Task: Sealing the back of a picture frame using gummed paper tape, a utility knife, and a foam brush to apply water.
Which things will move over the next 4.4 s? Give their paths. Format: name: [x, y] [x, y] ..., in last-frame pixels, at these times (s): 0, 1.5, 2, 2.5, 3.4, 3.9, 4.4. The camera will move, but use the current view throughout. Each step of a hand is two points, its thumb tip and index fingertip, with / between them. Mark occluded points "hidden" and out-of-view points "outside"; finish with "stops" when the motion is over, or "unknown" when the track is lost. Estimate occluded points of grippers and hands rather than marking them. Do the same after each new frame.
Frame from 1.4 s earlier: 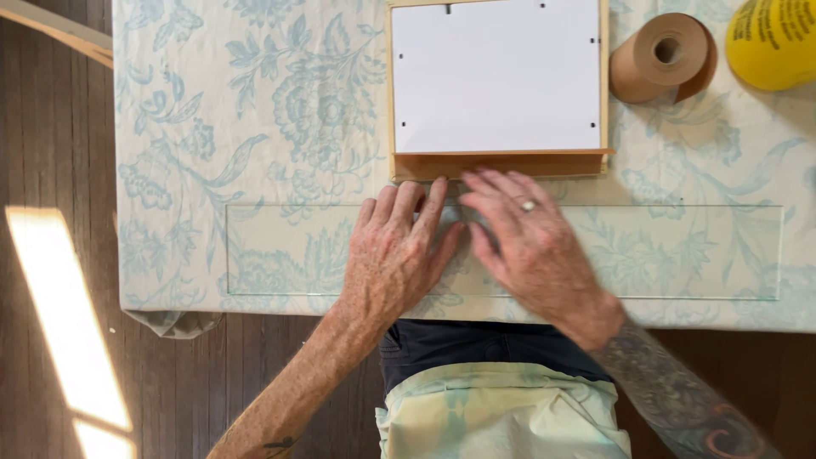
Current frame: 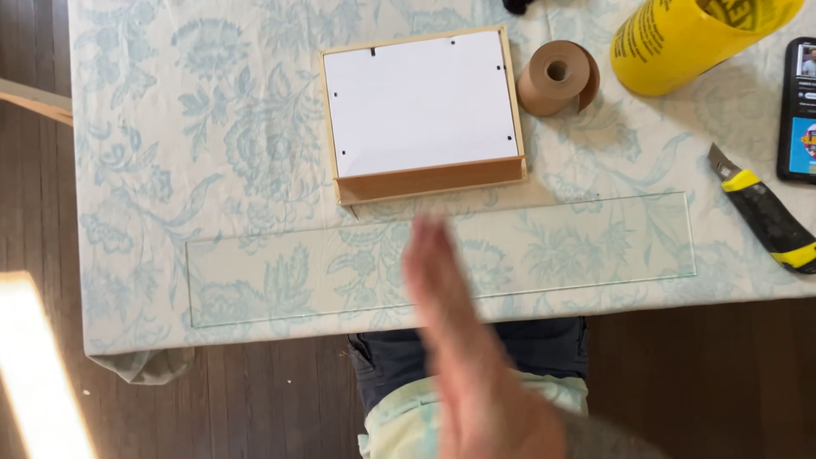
black cloth: [516, 5] [516, 5] [516, 5] outside [623, 227] [521, 201] [481, 205]
left hand: [496, 347]/[465, 305] [416, 238]/[385, 199] [392, 260]/[396, 234] [428, 291]/[424, 290] [488, 304]/[478, 289] [349, 235]/[325, 214] [347, 224]/[331, 202]
right hand: [445, 456]/[403, 263] [479, 245]/[487, 193] [579, 57]/[592, 5] outside [588, 224]/[597, 203] [530, 194]/[510, 173] [503, 201]/[472, 180]

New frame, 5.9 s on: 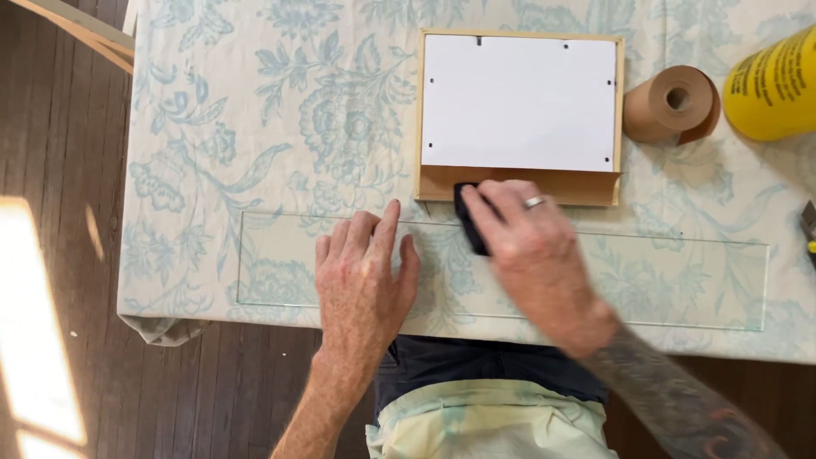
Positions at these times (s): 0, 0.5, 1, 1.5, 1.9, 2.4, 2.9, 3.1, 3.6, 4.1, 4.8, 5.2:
black cloth: [473, 217] [558, 218] [562, 211] [476, 204] [612, 213] [491, 196] [483, 193] [473, 186] [489, 186] [628, 198] [669, 231] [645, 217]
left hand: [405, 237]/[398, 205] [418, 236]/[416, 201] [421, 237]/[415, 201] [418, 239]/[417, 200] [418, 236]/[417, 201] [421, 239]/[414, 199] [420, 242]/[411, 200] [412, 242]/[412, 202] [418, 235]/[416, 198] stops
right hand: [487, 226]/[461, 188] [558, 231]/[550, 192] [555, 226]/[537, 187] [468, 217]/[450, 181] [602, 229]/[602, 179] [465, 207]/[449, 172] [430, 233]/[438, 164] [424, 227]/[429, 157] [448, 222]/[449, 157] [599, 228]/[621, 161] [663, 242]/[649, 201] [625, 221]/[625, 190]

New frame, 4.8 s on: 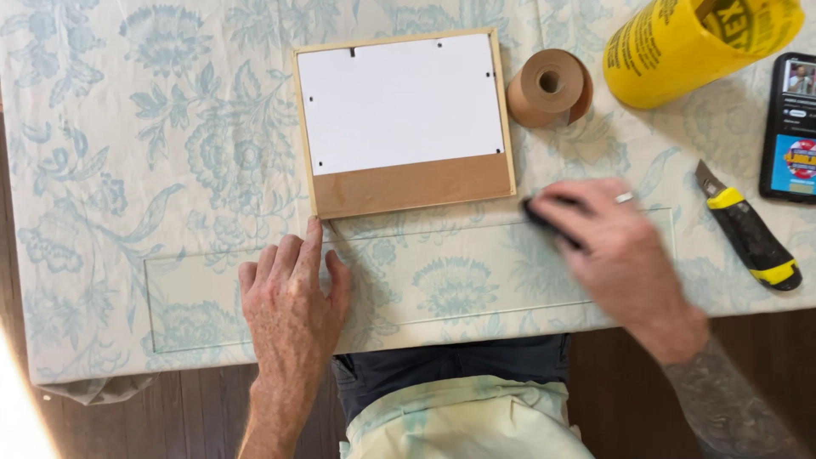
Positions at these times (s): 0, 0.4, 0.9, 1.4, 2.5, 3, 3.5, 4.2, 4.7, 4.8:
black cloth: [551, 217] [525, 207] [555, 201] [511, 213] [472, 204] [405, 205] [361, 204] [367, 191] [545, 186] [587, 188]
right hand: [558, 225]/[535, 188] [517, 210]/[509, 181] [558, 196]/[532, 166] [515, 218]/[493, 195] [464, 222]/[450, 197] [384, 223]/[367, 209] [339, 225]/[311, 216] [325, 244]/[298, 194] [514, 226]/[507, 169] [588, 201]/[585, 155]

